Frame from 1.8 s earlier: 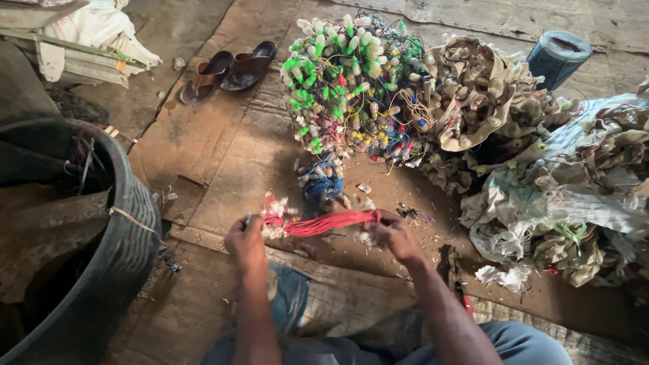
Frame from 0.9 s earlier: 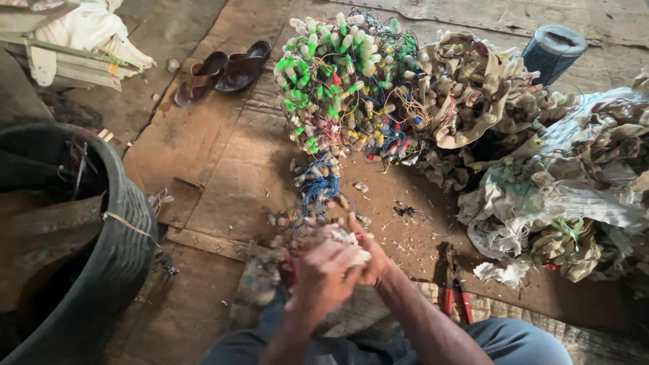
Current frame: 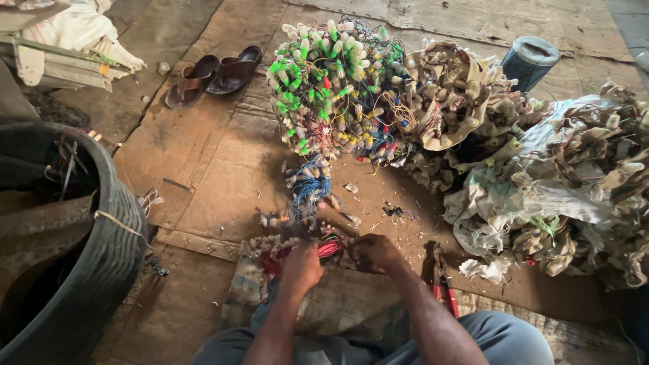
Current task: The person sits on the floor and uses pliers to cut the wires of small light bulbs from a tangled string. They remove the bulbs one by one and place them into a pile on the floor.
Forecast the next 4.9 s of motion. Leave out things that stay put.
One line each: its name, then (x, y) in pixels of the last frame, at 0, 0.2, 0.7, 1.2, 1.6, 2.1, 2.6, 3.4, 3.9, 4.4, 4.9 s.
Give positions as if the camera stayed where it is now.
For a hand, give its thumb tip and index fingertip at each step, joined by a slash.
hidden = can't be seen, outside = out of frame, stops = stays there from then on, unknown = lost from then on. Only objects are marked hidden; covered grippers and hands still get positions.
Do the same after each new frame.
bundle of red wires with small bulbs: (319, 249) (322, 244) (307, 253) (311, 224) (311, 245) (306, 258) (307, 254) (302, 275) (304, 273) (310, 281) (305, 297)
left hand: (319, 259)/(317, 246) (327, 254)/(327, 245) (312, 261)/(316, 246) (318, 232)/(314, 224) (310, 230)/(309, 242) (307, 236)/(300, 232) (302, 246)/(300, 233) (309, 254)/(296, 232) (307, 242)/(303, 228) (314, 250)/(318, 222) (328, 251)/(329, 247)
right hand: (358, 247)/(358, 245) (358, 230)/(349, 234) (359, 229)/(356, 227) (373, 216)/(365, 217) (328, 250)/(336, 215) (367, 215)/(364, 224) (362, 254)/(364, 247) (422, 270)/(426, 268) (361, 257)/(361, 244) (328, 241)/(327, 236) (342, 247)/(339, 242)

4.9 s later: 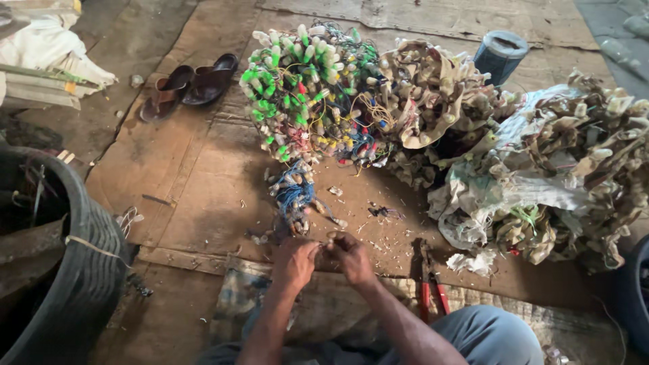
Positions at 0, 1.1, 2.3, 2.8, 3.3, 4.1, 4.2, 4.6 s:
red-handled pliers: (429, 277) (428, 276) (327, 261) (326, 259) (325, 255) (325, 251) (326, 253) (322, 256)
left hand: (317, 248)/(317, 244) (308, 239)/(306, 234) (296, 238)/(295, 233) (299, 242)/(298, 234) (303, 238)/(300, 232) (302, 237)/(296, 229) (304, 237)/(298, 229) (300, 239)/(298, 235)
right hand: (329, 244)/(326, 239) (419, 276)/(425, 273) (347, 289)/(336, 277) (346, 287)/(334, 273) (333, 274)/(337, 268) (327, 267)/(336, 269) (327, 269)/(336, 271) (327, 274)/(332, 269)

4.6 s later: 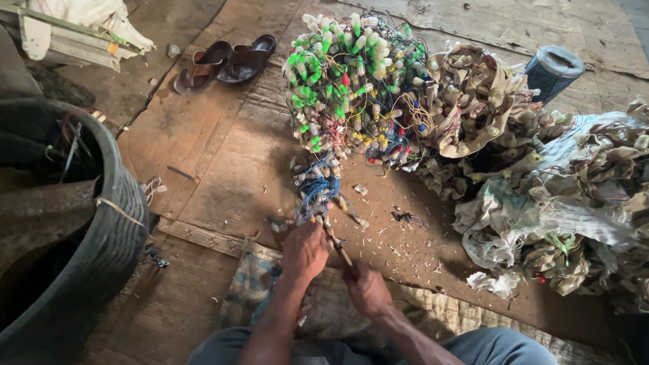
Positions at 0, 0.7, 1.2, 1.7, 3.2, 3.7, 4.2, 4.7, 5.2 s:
red-handled pliers: (343, 254) (356, 246) (352, 248) (371, 243) (338, 258) (345, 257) (346, 264) (348, 262) (343, 261)
right hand: (344, 273)/(350, 269) (353, 265)/(352, 262) (352, 269)/(352, 265) (365, 263)/(365, 256) (340, 284)/(333, 267) (351, 278)/(352, 267) (358, 285)/(357, 260) (361, 279)/(356, 258) (342, 275)/(346, 275)

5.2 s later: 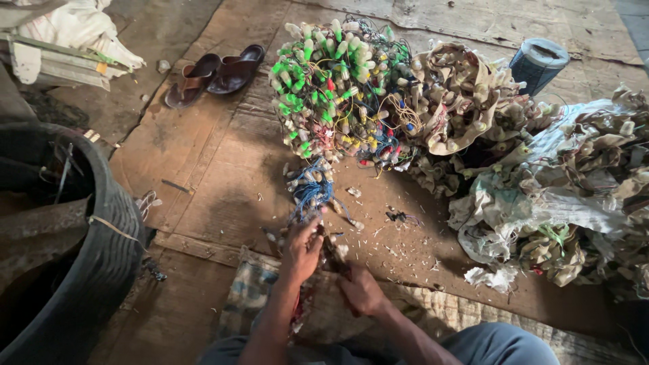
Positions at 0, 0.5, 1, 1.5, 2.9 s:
left hand: (316, 237)/(315, 223) (312, 233)/(312, 228) (308, 241)/(312, 231) (311, 238)/(312, 228) (304, 241)/(299, 234)
right hand: (337, 277)/(341, 276) (344, 279)/(345, 264) (348, 279)/(347, 261) (340, 275)/(342, 260) (343, 267)/(345, 265)

